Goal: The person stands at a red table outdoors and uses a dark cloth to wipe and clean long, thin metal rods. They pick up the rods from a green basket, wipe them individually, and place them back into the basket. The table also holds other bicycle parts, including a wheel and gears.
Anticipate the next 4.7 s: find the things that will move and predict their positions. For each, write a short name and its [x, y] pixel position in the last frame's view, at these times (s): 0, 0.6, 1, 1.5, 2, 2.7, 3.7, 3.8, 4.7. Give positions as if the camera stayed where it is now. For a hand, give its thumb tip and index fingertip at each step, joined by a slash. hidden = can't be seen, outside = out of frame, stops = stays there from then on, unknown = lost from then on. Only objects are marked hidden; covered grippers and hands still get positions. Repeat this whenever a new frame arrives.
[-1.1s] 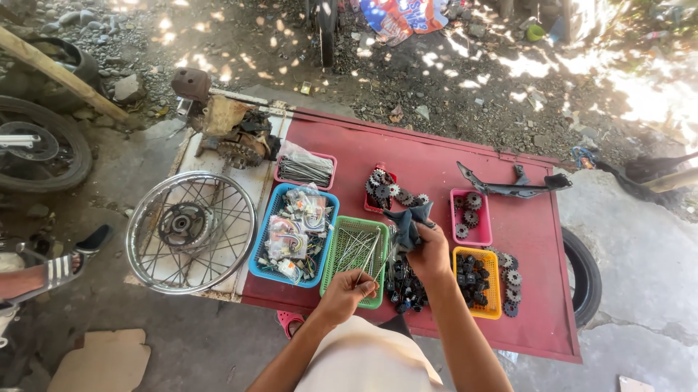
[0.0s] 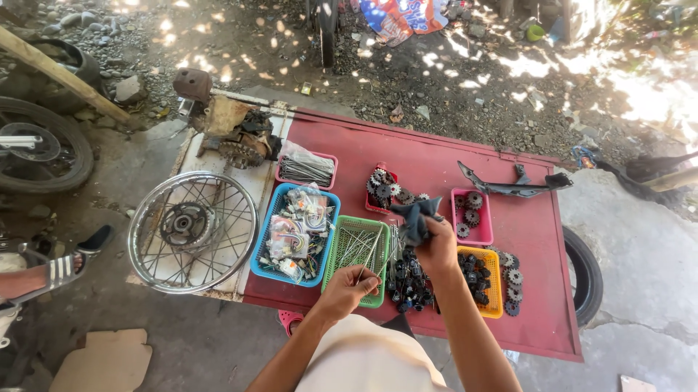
dark cloth: [418, 218] [371, 256] [365, 274] [363, 253] [384, 250] [403, 248] [401, 247] [408, 242] [399, 247]
thin metal spoke rod: [369, 257] [375, 231] [360, 254] [370, 251] [389, 239] [407, 232] [412, 239] [411, 240] [413, 234]
left hand: [377, 280]/[379, 287] [365, 268]/[364, 274] [338, 267]/[348, 274] [360, 270]/[367, 283] [368, 282]/[369, 284] [385, 283]/[380, 284] [384, 279]/[379, 280] [383, 279]/[378, 282] [382, 271]/[377, 272]
right hand: [417, 216]/[415, 212] [362, 252]/[363, 260] [364, 271]/[365, 283] [366, 251]/[359, 257] [390, 242]/[389, 247] [406, 243]/[394, 241] [387, 243]/[395, 247] [397, 237]/[399, 238] [389, 241]/[389, 241]

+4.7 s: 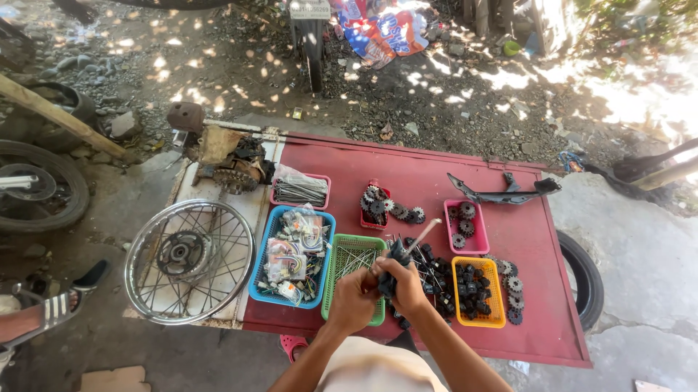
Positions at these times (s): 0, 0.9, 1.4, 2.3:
dark cloth: [393, 267] [388, 243] [401, 240] [395, 255]
thin metal spoke rod: [406, 253] [388, 234] [395, 251] [398, 249]
right hand: [382, 261]/[383, 262] [392, 238]/[381, 247] [405, 234]/[388, 246] [383, 249]/[379, 257]

